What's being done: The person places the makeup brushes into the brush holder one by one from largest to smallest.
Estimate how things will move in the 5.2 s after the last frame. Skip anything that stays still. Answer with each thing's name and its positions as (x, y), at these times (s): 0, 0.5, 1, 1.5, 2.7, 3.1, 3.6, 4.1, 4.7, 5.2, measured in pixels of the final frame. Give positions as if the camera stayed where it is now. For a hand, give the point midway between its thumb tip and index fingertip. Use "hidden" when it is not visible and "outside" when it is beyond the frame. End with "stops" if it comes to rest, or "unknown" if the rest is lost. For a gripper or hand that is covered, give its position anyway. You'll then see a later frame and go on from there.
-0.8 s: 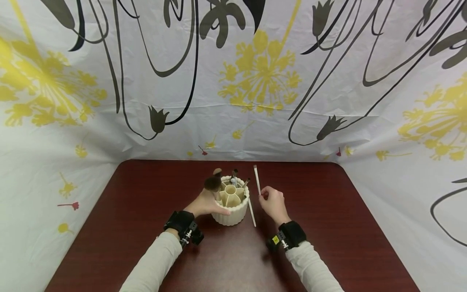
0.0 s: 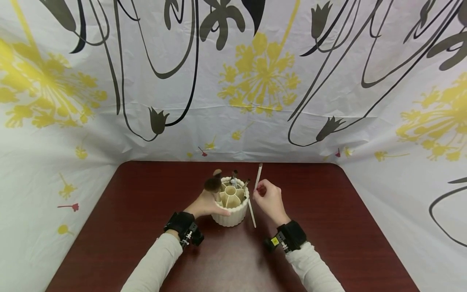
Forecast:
thin white makeup brush: (258, 178) (257, 180) (255, 185) (251, 188) (243, 189) stops
small thin white makeup brush: (252, 213) (252, 213) (252, 213) (252, 213) (252, 213) (252, 213) (251, 210) (251, 208) (252, 202) (255, 194)
right hand: (259, 191) (255, 191) (252, 192) (251, 194) (255, 200) (255, 206) (253, 213) (255, 211) (257, 209) (260, 201)

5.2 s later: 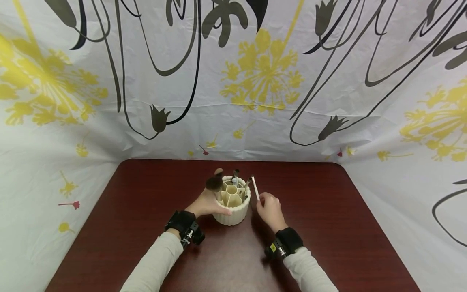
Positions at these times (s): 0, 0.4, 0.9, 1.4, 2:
small thin white makeup brush: (257, 193) (259, 189) (256, 182) (253, 183) hidden
right hand: (262, 200) (262, 193) (258, 187) (255, 187) unknown

